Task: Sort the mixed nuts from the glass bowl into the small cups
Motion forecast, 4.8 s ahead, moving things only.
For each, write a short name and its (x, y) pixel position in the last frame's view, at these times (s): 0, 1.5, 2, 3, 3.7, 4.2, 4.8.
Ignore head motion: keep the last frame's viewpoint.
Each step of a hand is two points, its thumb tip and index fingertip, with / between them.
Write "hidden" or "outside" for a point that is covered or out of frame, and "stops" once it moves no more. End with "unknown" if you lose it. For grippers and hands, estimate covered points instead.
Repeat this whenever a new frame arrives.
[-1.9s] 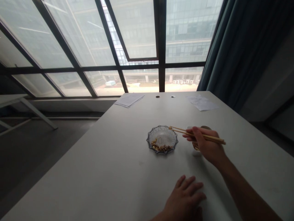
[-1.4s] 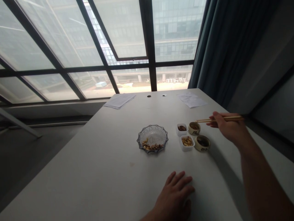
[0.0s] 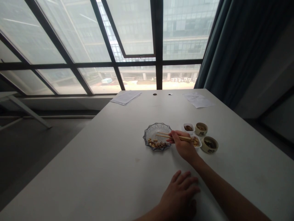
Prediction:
pair of wooden chopsticks: (175, 137) (232, 129) (226, 128) (175, 141) (233, 131) (231, 125) (174, 141)
right hand: (171, 131)/(167, 136) (218, 120)/(216, 126) (212, 118)/(209, 123) (170, 135)/(169, 143) (218, 124)/(218, 128) (217, 114)/(213, 120) (168, 136)/(167, 145)

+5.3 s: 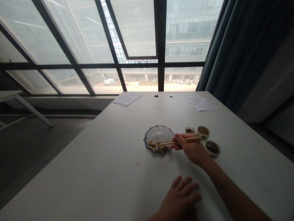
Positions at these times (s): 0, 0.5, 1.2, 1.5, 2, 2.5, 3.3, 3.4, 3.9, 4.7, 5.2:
pair of wooden chopsticks: (179, 141) (239, 134) (234, 133) (192, 135) (167, 144) (178, 137) (232, 141) (233, 140) (171, 143) (175, 139) (232, 123)
pale yellow nut: (158, 143) (198, 139) hidden hidden hidden hidden hidden hidden hidden hidden hidden
pale yellow nut: hidden hidden hidden hidden (150, 142) (156, 135) (199, 143) hidden hidden hidden hidden
small reddish-brown nut: hidden hidden hidden hidden hidden hidden hidden hidden hidden (152, 136) (190, 117)
right hand: (174, 133)/(172, 140) (224, 125)/(224, 129) (219, 126)/(220, 128) (185, 126)/(182, 133) (164, 139)/(161, 145) (173, 131)/(171, 137) (215, 134)/(214, 139) (214, 132)/(213, 137) (169, 136)/(166, 142) (175, 130)/(172, 138) (225, 110)/(218, 118)

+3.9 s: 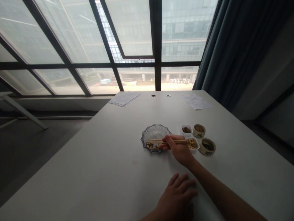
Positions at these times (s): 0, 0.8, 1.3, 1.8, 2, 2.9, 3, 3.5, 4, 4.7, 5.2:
pair of wooden chopsticks: (167, 142) (172, 137) (225, 120) (218, 122) (207, 123) (170, 143) (169, 143) (168, 142) (169, 142) (255, 135) (244, 135)
small reddish-brown nut: hidden (149, 136) (186, 116) hidden hidden hidden hidden hidden hidden hidden hidden
small dark seed: hidden hidden hidden hidden hidden hidden hidden (151, 141) (152, 141) (206, 134) hidden
right hand: (165, 134)/(162, 140) (171, 128)/(169, 136) (219, 107)/(212, 116) (209, 112)/(207, 118) (199, 114)/(196, 120) (164, 137)/(163, 146) (163, 138)/(163, 148) (163, 138)/(163, 145) (165, 136)/(164, 142) (239, 125)/(240, 129) (228, 127)/(229, 133)

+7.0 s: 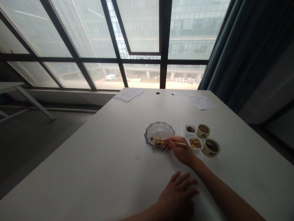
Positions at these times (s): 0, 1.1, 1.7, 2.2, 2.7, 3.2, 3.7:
pair of wooden chopsticks: (169, 142) hidden (233, 136) (236, 131) (170, 139) stops

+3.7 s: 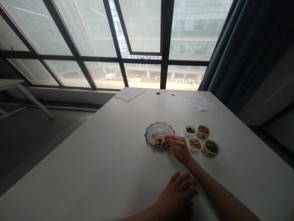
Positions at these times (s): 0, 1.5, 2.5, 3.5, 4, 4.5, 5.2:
pair of wooden chopsticks: (169, 140) (181, 138) (214, 126) (191, 136) (181, 138) (176, 144) (220, 125)
right hand: (166, 135)/(163, 140) (176, 133)/(174, 140) (206, 116)/(201, 121) (186, 127)/(182, 133) (176, 131)/(174, 138) (171, 137)/(169, 146) (210, 116)/(208, 123)

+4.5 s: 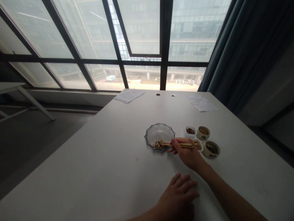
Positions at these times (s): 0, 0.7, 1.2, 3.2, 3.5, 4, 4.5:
pair of wooden chopsticks: (176, 145) (219, 126) (208, 131) (221, 127) (219, 128) (178, 142) (182, 141)
right hand: (171, 139)/(169, 147) (210, 117)/(208, 124) (200, 123)/(196, 129) (213, 117)/(211, 124) (208, 118)/(206, 124) (174, 136)/(173, 144) (176, 134)/(175, 142)

